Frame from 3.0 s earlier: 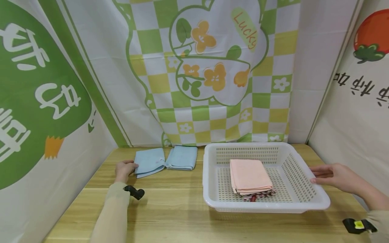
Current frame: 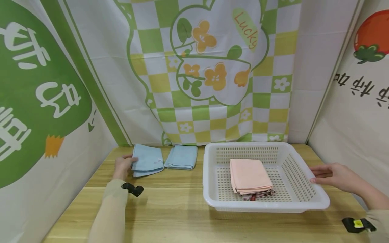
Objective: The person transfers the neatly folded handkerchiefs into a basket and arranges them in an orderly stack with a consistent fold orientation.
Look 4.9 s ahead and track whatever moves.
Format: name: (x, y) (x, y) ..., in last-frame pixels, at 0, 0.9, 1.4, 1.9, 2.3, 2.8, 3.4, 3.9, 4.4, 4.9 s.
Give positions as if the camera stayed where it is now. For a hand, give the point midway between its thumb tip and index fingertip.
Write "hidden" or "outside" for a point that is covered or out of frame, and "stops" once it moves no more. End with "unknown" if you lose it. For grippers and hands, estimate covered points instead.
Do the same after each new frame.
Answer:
light blue handkerchief with small embroidery: (148, 160) (146, 160) (146, 160) (146, 159) (146, 157) (149, 156) (153, 155) (158, 153) (162, 151) (167, 149)
left hand: (132, 156) (132, 154) (131, 153) (130, 152) (132, 150) (135, 147) (139, 146) (144, 145) (148, 144) (153, 142)

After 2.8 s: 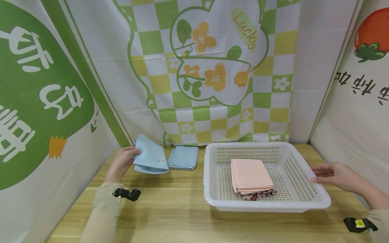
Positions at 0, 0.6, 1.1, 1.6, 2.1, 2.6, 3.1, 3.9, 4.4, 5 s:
light blue handkerchief with small embroidery: (150, 156) (154, 155) (159, 154) (163, 151) (168, 149) (174, 146) (181, 144) (192, 143) (200, 143) (209, 144)
left hand: (136, 148) (141, 147) (145, 145) (149, 144) (154, 142) (160, 140) (166, 138) (177, 136) (185, 136) (193, 137)

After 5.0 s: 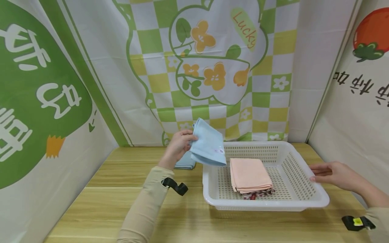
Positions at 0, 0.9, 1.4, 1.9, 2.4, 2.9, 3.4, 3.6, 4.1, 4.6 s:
light blue handkerchief with small embroidery: (208, 144) (221, 147) (228, 149) (234, 151) (241, 152) (248, 154) (252, 156) (254, 157) (257, 163) (255, 165)
left hand: (192, 136) (206, 139) (212, 140) (219, 142) (226, 143) (232, 144) (236, 147) (238, 146) (244, 152) (241, 153)

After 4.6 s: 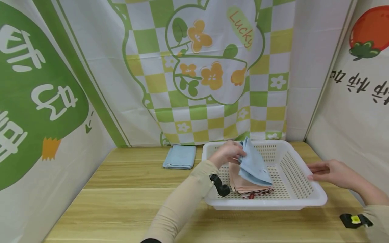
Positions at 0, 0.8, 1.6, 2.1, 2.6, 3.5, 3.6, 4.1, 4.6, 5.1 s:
light blue handkerchief with small embroidery: (253, 164) (251, 166) (249, 168) stops
left hand: (239, 153) (233, 155) (228, 160) (224, 155) (220, 150) (209, 148) (208, 148) (201, 148) (194, 150) (187, 151)

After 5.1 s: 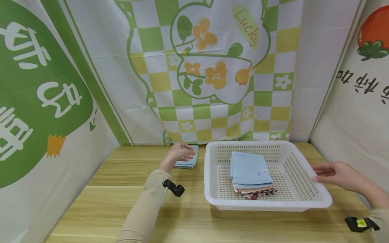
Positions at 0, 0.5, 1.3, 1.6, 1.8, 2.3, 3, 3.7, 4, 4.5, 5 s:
left hand: (190, 150) (183, 150) (176, 149) (174, 150) (172, 150) (168, 152) (167, 153) (169, 155) (169, 157) stops

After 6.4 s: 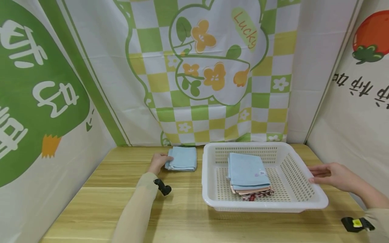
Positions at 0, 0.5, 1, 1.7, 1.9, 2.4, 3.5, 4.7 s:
plain light blue folded handkerchief: (182, 158) (182, 158) (181, 156) (178, 156) (177, 155) (176, 153) (176, 147) (186, 144)
left hand: (166, 156) (166, 154) (168, 151) (167, 150) (167, 149) (166, 148) (164, 142) (172, 141)

